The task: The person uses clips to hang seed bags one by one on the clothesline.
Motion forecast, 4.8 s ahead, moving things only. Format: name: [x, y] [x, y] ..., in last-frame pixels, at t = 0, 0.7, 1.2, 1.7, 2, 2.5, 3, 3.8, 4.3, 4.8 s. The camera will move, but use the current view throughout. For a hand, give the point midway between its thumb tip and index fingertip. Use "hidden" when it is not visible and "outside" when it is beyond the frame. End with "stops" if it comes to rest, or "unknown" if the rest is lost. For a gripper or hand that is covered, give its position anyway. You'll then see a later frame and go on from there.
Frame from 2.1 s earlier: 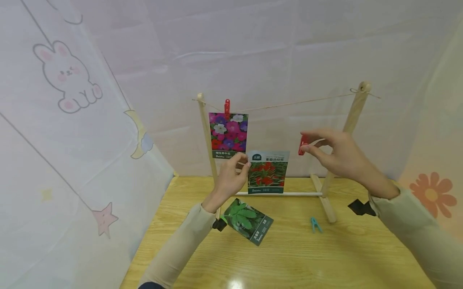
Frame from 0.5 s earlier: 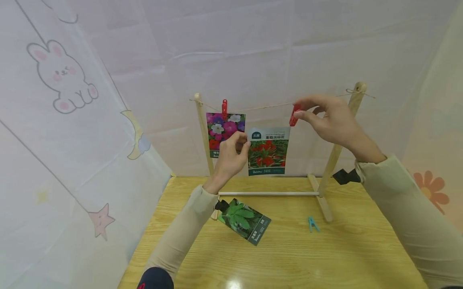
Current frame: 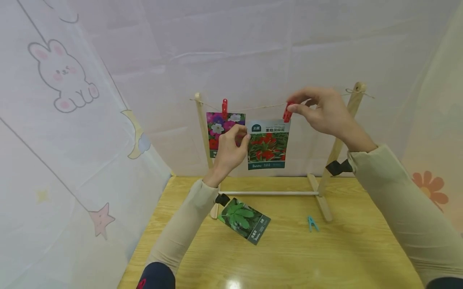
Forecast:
seed packet with red flowers: [268, 144] [271, 140] [271, 138] [271, 137] [271, 137] [271, 134] [273, 136] [271, 134] [271, 139] [271, 139]
red clip: [288, 112] [282, 104] [279, 98] [277, 98] [275, 101] [272, 104] [272, 104] [272, 104] [274, 109] [273, 111]
left hand: [255, 133] [257, 128] [258, 127] [259, 127] [259, 126] [259, 124] [259, 124] [256, 127] [250, 131] [246, 136]
right hand: [294, 106] [288, 95] [283, 89] [281, 89] [278, 92] [276, 94] [274, 95] [275, 97] [277, 98] [283, 104]

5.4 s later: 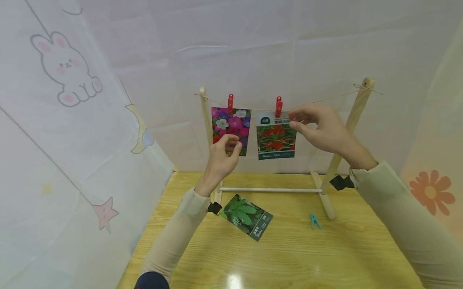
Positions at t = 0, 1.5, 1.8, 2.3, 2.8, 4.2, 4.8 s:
left hand: [245, 142] [237, 166] [238, 171] [240, 178] [239, 185] [242, 202] [241, 209]
right hand: [295, 120] [307, 170] [309, 177] [314, 184] [318, 193] [322, 225] [322, 232]

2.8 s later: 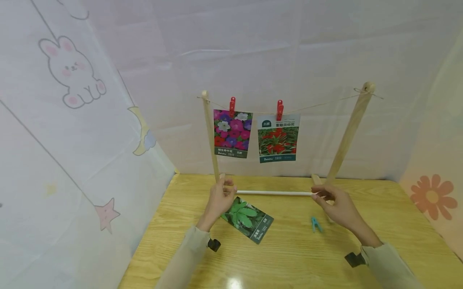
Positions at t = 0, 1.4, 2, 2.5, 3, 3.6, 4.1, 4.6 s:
seed packet with green leaves: [249, 220] [249, 219] [249, 219] [251, 219] [250, 218] [251, 218] [254, 215] [257, 214]
left hand: [240, 185] [243, 202] [242, 208] [244, 208] [244, 208] [240, 207] [243, 204] [247, 206]
right hand: [318, 194] [321, 226] [321, 232] stops

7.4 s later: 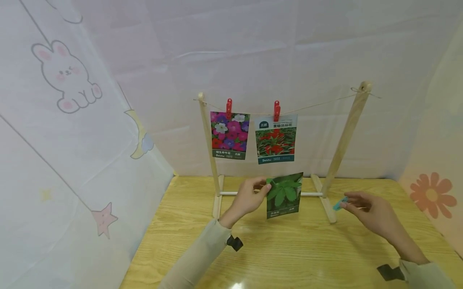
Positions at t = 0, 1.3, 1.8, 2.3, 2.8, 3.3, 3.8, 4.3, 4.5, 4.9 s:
seed packet with green leaves: [284, 195] [301, 182] [306, 172] [308, 166] [311, 162] [317, 158] [317, 152] [319, 146] [320, 144] [322, 140]
light blue clip: [341, 204] [350, 178] [353, 163] [350, 148] [349, 138] [345, 129] [343, 121] [340, 114] [340, 110] [336, 101]
left hand: [276, 184] [292, 166] [296, 157] [298, 151] [302, 146] [307, 142] [309, 136] [310, 131] [311, 129] [312, 125]
right hand: [349, 201] [361, 174] [361, 158] [359, 144] [358, 133] [356, 122] [354, 114] [351, 104] [350, 100] [347, 90]

